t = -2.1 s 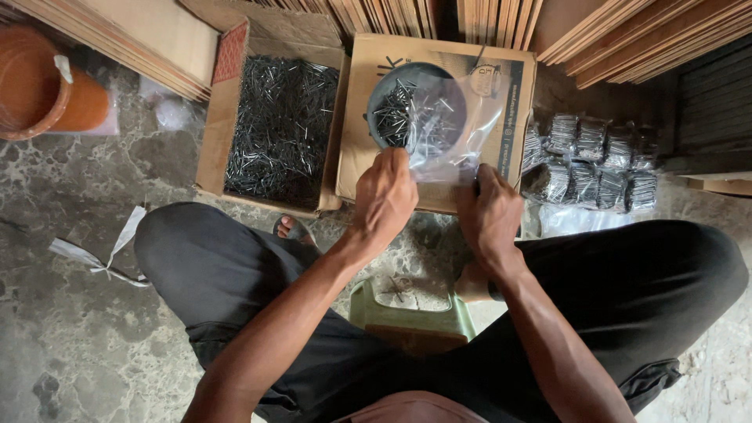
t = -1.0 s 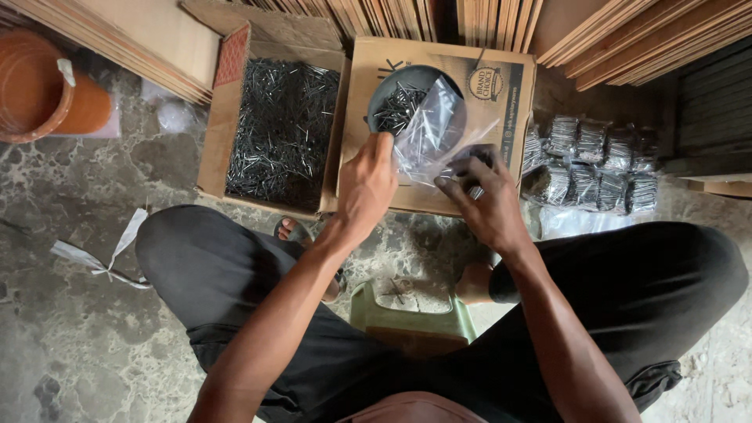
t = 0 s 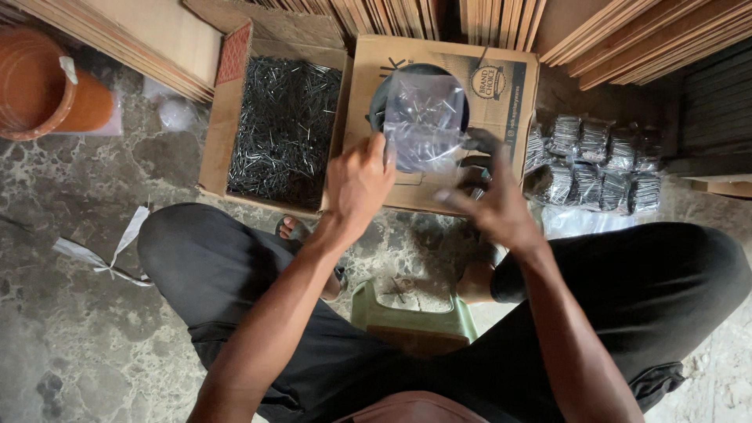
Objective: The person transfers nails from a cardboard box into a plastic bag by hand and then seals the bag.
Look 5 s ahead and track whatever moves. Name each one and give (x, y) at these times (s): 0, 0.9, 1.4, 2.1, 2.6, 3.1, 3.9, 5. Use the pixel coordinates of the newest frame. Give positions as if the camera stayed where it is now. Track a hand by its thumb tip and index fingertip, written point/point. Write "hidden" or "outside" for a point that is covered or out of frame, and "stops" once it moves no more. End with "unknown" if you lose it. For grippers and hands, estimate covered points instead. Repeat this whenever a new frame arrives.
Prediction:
clear plastic bag: (423, 122) (447, 133) (447, 134) (447, 135) (444, 139) (440, 144) (439, 188) (419, 213)
left hand: (389, 148)/(384, 149) (411, 176)/(409, 175) (416, 172)/(408, 172) (414, 167)/(406, 167) (414, 173)/(404, 165) (404, 180)/(401, 172) (412, 205)/(405, 171) (392, 226)/(399, 216)
right hand: (436, 189)/(470, 130) (479, 154)/(492, 182) (478, 166)/(481, 173) (474, 169)/(479, 177) (474, 182)/(476, 168) (473, 179)/(474, 174) (470, 192)/(478, 167) (439, 221)/(431, 202)

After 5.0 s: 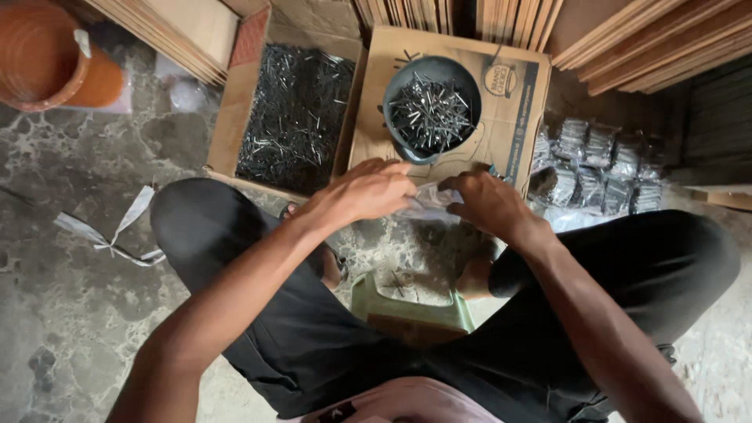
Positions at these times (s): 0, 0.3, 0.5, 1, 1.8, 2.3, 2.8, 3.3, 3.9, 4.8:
clear plastic bag: (430, 200) (438, 187) (432, 191) (422, 184) (420, 180) (420, 178) (418, 171) (423, 176) (425, 174) (427, 170)
small bunch of nails: hidden hidden hidden hidden (433, 104) (427, 95) (422, 165) (421, 172) (421, 173) hidden
left hand: (404, 210)/(411, 202) (415, 203)/(420, 201) (404, 205)/(410, 205) (401, 190)/(395, 194) (398, 189)/(391, 191) (397, 187)/(390, 189) (395, 184)/(390, 188) (402, 188)/(396, 193) (402, 189)/(401, 195) (394, 174)/(402, 175)
right hand: (449, 209)/(442, 190) (443, 197)/(438, 177) (444, 200)/(436, 183) (420, 125)/(436, 115) (431, 99)/(440, 97) (430, 93)/(439, 91) (427, 174)/(426, 168) (432, 179)/(431, 179) (433, 175)/(427, 173) (447, 180)/(449, 175)

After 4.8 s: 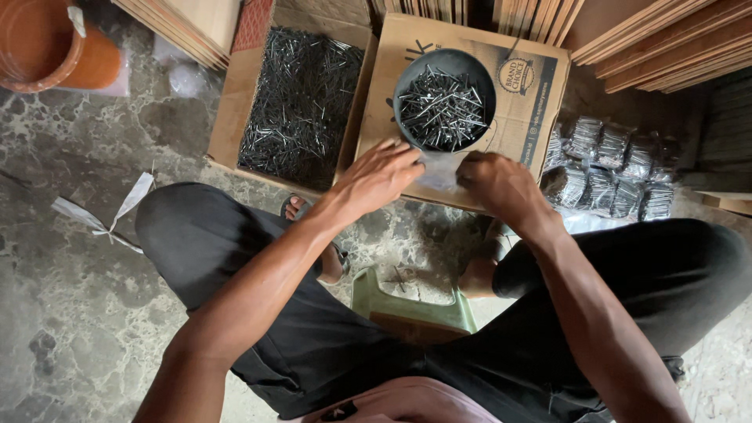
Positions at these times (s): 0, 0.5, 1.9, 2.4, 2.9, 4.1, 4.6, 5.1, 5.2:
right hand: (460, 183)/(462, 177) (455, 173)/(452, 173) (457, 172)/(461, 170) (443, 170)/(447, 168) (443, 176)/(446, 171) (458, 181)/(460, 178) (457, 177)/(458, 178) (463, 171)/(459, 177) (464, 167)/(462, 171)

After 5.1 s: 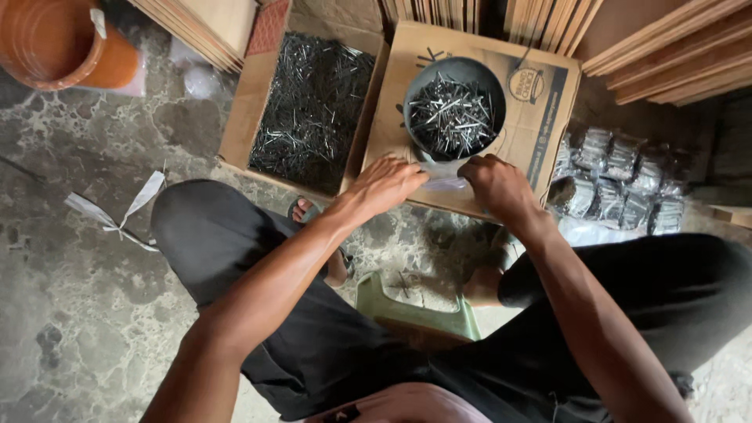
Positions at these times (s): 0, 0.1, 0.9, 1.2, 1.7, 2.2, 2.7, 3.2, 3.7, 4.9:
small bunch of nails: hidden hidden hidden (458, 117) (461, 114) (436, 169) stops
left hand: (408, 187)/(418, 180) (414, 180)/(423, 176) (422, 184)/(426, 185) (413, 186)/(428, 184) (422, 188)/(424, 186) (414, 187)/(419, 189) (414, 188)/(409, 190) (419, 186)/(417, 181) (423, 185)/(424, 183) (414, 188)/(407, 192)
right hand: (471, 176)/(468, 181) (473, 172)/(471, 176) (472, 147)/(475, 133) (460, 133)/(457, 125) (458, 131)/(456, 125) (447, 178)/(444, 173) (440, 183)/(441, 176) (456, 168)/(460, 165) (461, 139)/(474, 125) (457, 149)/(460, 144)

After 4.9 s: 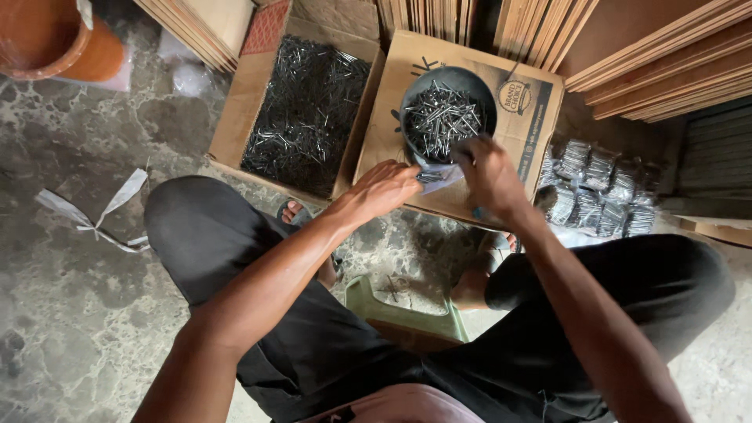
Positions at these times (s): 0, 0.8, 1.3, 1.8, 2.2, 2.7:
small bunch of nails: (455, 153) (436, 171) (434, 172) (431, 173) (430, 172) hidden
right hand: (454, 156)/(457, 151) (442, 172)/(441, 167) (439, 174)/(436, 166) (441, 176)/(439, 170) (440, 173)/(438, 166) (440, 193)/(443, 183)

